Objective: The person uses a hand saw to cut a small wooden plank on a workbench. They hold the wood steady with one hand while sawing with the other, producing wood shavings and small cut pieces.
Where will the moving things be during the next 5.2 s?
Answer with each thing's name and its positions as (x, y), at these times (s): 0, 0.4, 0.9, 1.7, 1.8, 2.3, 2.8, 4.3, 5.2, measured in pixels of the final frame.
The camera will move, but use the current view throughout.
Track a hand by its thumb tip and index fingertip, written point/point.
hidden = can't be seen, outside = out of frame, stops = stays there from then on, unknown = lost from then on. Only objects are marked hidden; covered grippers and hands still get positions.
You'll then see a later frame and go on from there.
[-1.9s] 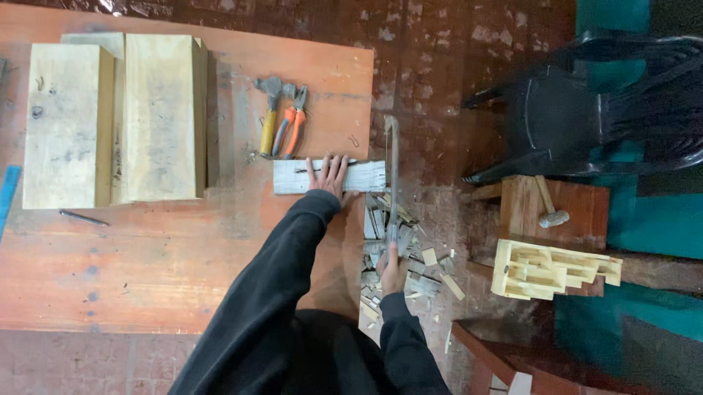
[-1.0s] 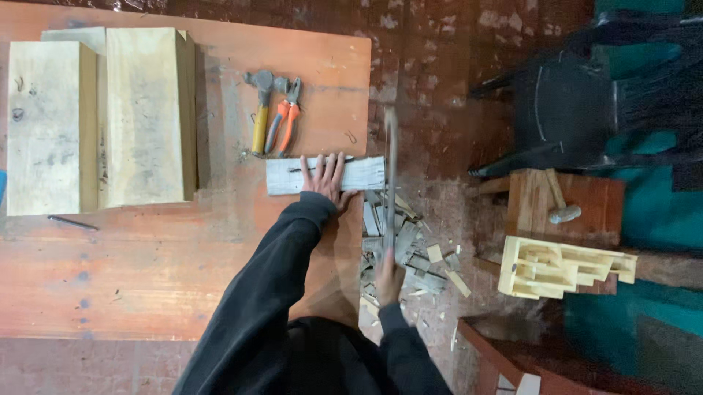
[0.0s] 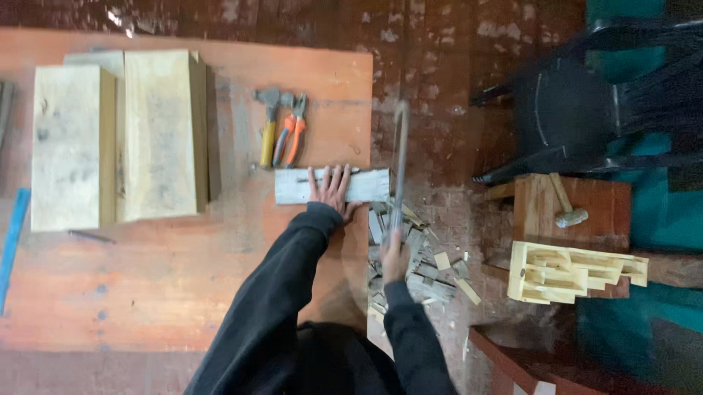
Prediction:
metal hacksaw: (400, 176) (391, 218) (399, 169) (404, 174) (405, 178) (398, 218) (408, 173) (407, 201) (402, 197)
right hand: (397, 230)/(383, 243) (388, 278)/(379, 305) (400, 216)/(388, 242) (402, 220)/(386, 236) (402, 226)/(395, 237) (398, 278)/(383, 302) (416, 213)/(399, 239) (416, 249)/(399, 280) (410, 247)/(396, 276)

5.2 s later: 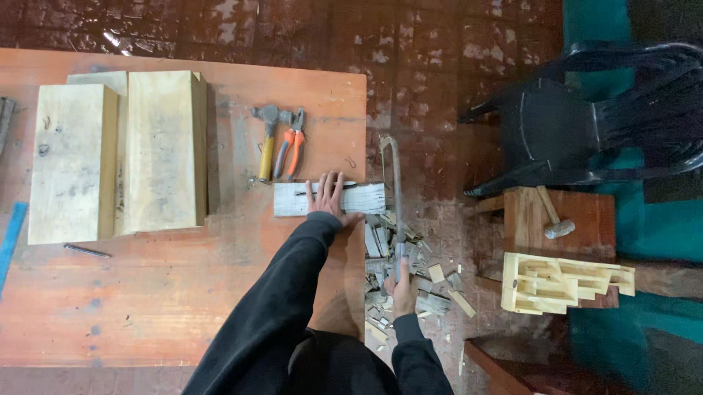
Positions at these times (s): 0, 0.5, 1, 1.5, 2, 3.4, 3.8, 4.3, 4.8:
metal hacksaw: (397, 211) (396, 214) (392, 214) (390, 212) (397, 236) (390, 222) (396, 192) (388, 226) (392, 228)
right hand: (405, 258)/(391, 288) (404, 260)/(390, 292) (395, 264)/(382, 297) (390, 263)/(378, 294) (404, 283)/(391, 316) (395, 247)/(383, 288) (406, 202)/(391, 236) (392, 262)/(386, 298) (396, 267)/(385, 301)

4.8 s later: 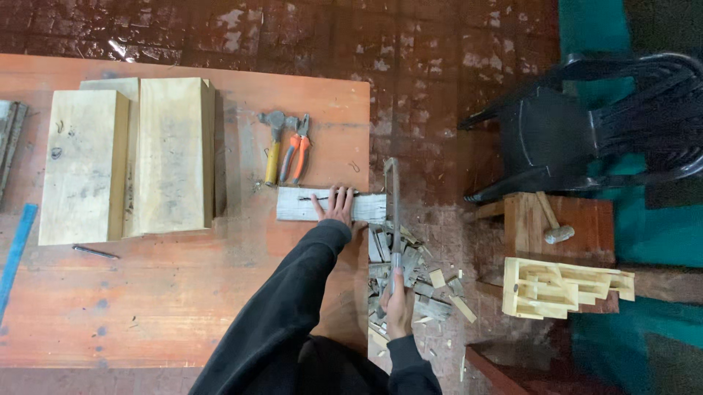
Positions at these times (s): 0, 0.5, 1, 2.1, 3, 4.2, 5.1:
metal hacksaw: (395, 230) (397, 238) (401, 239) (399, 242) (395, 229) (407, 226) (399, 210)
left hand: (369, 221)/(351, 188) (368, 223)/(351, 189) (366, 216)/(350, 183) (366, 227)/(349, 191) (361, 234)/(350, 196) (359, 238)/(349, 199) (361, 239)/(351, 198)
right hand: (399, 269)/(389, 303) (401, 281)/(390, 307) (410, 281)/(399, 305) (408, 283)/(401, 319) (400, 255)/(387, 293) (411, 242)/(416, 249) (394, 219)/(394, 221)

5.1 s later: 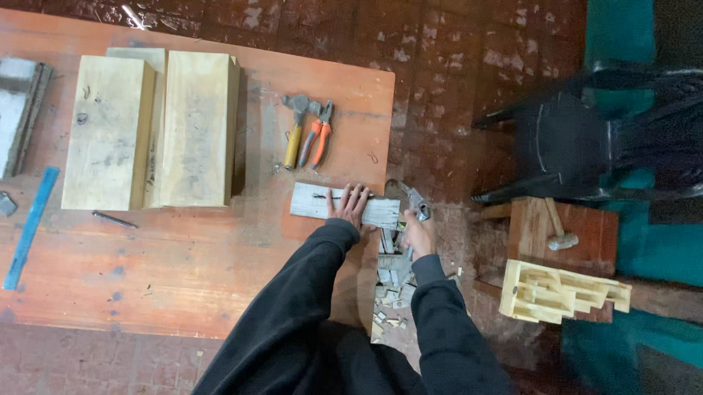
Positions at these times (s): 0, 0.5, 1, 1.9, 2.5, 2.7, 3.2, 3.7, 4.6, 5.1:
metal hacksaw: (414, 204) (442, 216) (435, 217) (416, 202) (422, 206) (416, 206) (431, 206) (435, 223) (418, 231) (420, 247)
left hand: (373, 230)/(367, 189) (373, 228)/(366, 188) (375, 228)/(367, 189) (368, 224)/(369, 186) (368, 230)/(368, 191) (375, 235)/(370, 193) (381, 226)/(368, 188) (379, 233)/(367, 192) (382, 225)/(367, 188) (386, 224)/(368, 185)
right hand: (409, 213)/(408, 215) (441, 226)/(446, 229) (429, 211)/(435, 230) (409, 201)/(411, 215) (411, 210)/(415, 219) (410, 212)/(411, 229) (425, 211)/(433, 235) (425, 235)/(436, 257) (408, 242)/(412, 272) (423, 290)/(415, 307)

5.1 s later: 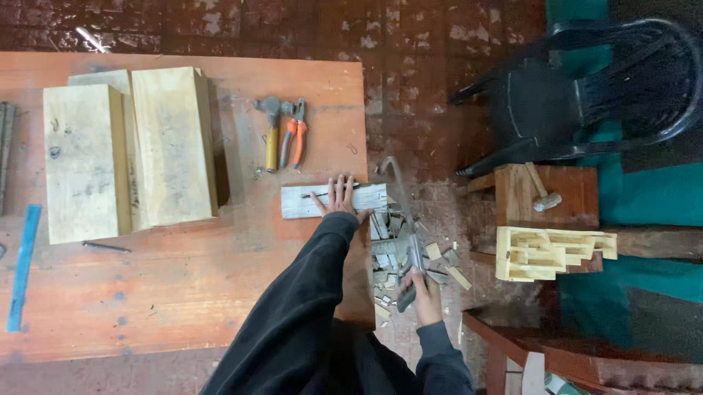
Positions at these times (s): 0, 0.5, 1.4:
right hand: (415, 268)/(410, 286) (417, 259)/(413, 280) (410, 248)/(401, 285)

